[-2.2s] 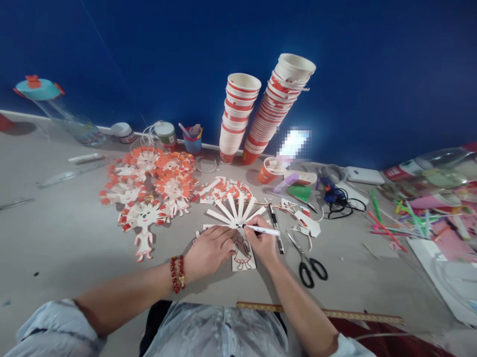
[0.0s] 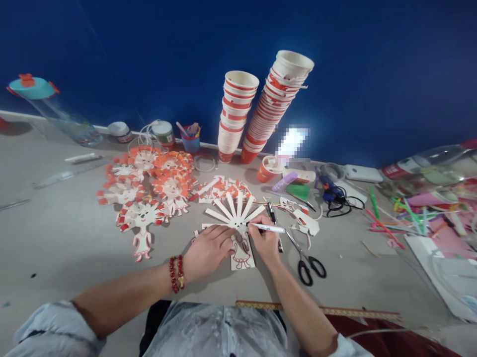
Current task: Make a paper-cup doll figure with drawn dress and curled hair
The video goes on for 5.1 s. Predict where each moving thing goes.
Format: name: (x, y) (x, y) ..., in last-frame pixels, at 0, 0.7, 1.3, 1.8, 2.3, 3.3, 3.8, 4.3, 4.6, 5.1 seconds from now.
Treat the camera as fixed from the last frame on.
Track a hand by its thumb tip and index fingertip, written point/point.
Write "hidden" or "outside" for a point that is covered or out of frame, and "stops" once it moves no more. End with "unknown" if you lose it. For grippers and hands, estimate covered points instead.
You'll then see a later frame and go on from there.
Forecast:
white marker with black tip: (266, 228) (267, 228) (266, 228) (266, 228) (266, 228) (266, 227) (272, 227) (291, 267) (292, 292) (291, 314)
left hand: (232, 250)/(234, 245) (233, 250)/(233, 245) (232, 250)/(233, 245) (232, 249)/(233, 245) (232, 250)/(232, 245) (233, 250)/(233, 245) (233, 250)/(232, 245) (235, 257)/(236, 252) (239, 280)/(237, 279) (251, 316)/(244, 317)
right hand: (252, 224)/(252, 229) (253, 225)/(253, 229) (251, 224)/(252, 229) (252, 224)/(253, 229) (253, 224)/(253, 229) (252, 224)/(252, 228) (256, 223)/(257, 226) (267, 254)/(267, 258) (266, 279)/(266, 283) (267, 297)/(252, 303)

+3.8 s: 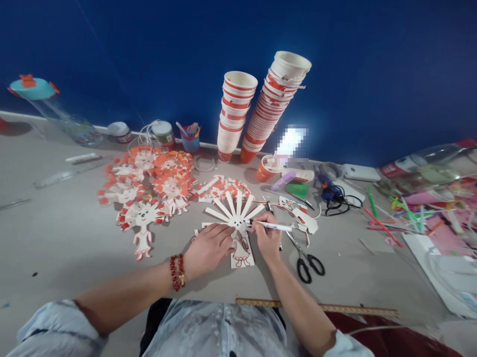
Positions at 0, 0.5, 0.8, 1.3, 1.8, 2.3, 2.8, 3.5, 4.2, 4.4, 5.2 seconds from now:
white marker with black tip: (271, 225) (285, 255) (283, 272) (279, 287) (276, 286) (265, 266) (209, 184) stops
black gel pen with clear barrel: (272, 213) (272, 213) (272, 213) (272, 213) (272, 213) (272, 213) (272, 213) (279, 271) (281, 294) (431, 316) (263, 221)
left hand: (232, 248)/(232, 244) (235, 255)/(235, 250) (239, 277)/(237, 276) (250, 312)/(243, 314) (255, 315)/(249, 319) (239, 279)/(231, 280) (214, 200)/(209, 201) (239, 259)/(245, 238) (242, 307)/(228, 302) (225, 292)/(212, 294) (230, 246)/(229, 244)
right hand: (256, 222)/(256, 225) (266, 252)/(266, 255) (265, 276)/(265, 280) (266, 293)/(252, 300) (267, 293)/(243, 290) (261, 280)/(241, 265) (276, 268)/(264, 259) (284, 275)/(276, 275) (281, 288)/(277, 300) (421, 293)/(401, 303) (244, 221)/(244, 222)

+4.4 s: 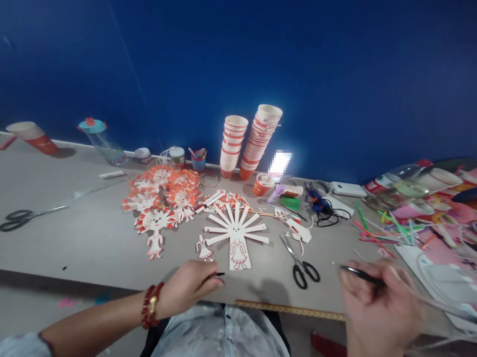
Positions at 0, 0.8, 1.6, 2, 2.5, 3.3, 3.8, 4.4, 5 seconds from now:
black gel pen with clear barrel: (380, 284) (259, 229) stops
left hand: (225, 278)/(214, 284) (230, 248)/(229, 247) stops
right hand: (360, 257)/(352, 270) (242, 226)/(242, 227) stops

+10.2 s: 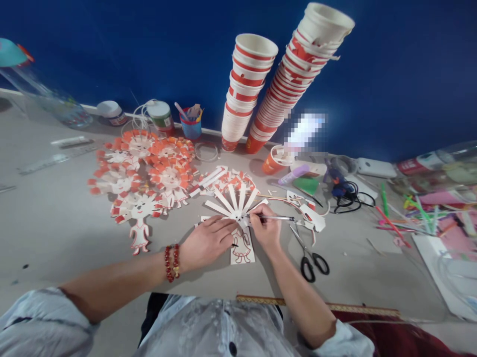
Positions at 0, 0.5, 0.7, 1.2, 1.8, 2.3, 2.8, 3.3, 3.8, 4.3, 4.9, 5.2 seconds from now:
black gel pen with clear barrel: (271, 218) (272, 217) (271, 217) (273, 218) (275, 218) (279, 221) (287, 256) (291, 299) (275, 313) (268, 296) (190, 199) (184, 217)
left hand: (231, 241)/(231, 241) (231, 241)/(231, 240) (230, 240)/(231, 240) (231, 240)/(231, 241) (230, 241)/(230, 241) (231, 243)/(229, 242) (234, 250)/(229, 247) (247, 290)/(230, 279) (255, 354)/(239, 315) (248, 348)/(233, 309) (189, 211)/(184, 208) (199, 183)/(199, 187)
right hand: (253, 214)/(252, 220) (253, 212)/(252, 217) (252, 212)/(251, 217) (254, 214)/(253, 219) (256, 213)/(255, 219) (256, 212)/(257, 211) (264, 248)/(265, 250) (261, 288)/(257, 290) (268, 312)/(247, 318) unknown

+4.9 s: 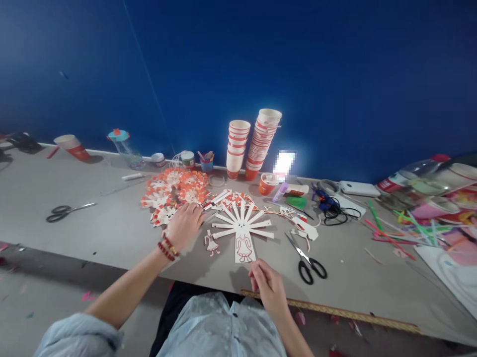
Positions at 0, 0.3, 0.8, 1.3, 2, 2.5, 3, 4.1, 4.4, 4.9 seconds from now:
black gel pen with clear barrel: (206, 208) (201, 221) stops
white marker with red end: (223, 197) (223, 197) (270, 258) (281, 285) (266, 233) (265, 239) stops
left hand: (205, 213)/(201, 214) (212, 198)/(212, 202) (243, 255)/(243, 255) (248, 278)/(241, 292) (237, 244)/(235, 240) stops
right hand: (253, 263)/(252, 279) (247, 269)/(249, 285) (254, 249)/(252, 254) (250, 268)/(256, 287) (250, 225)/(248, 225) (249, 230)/(250, 233) stops

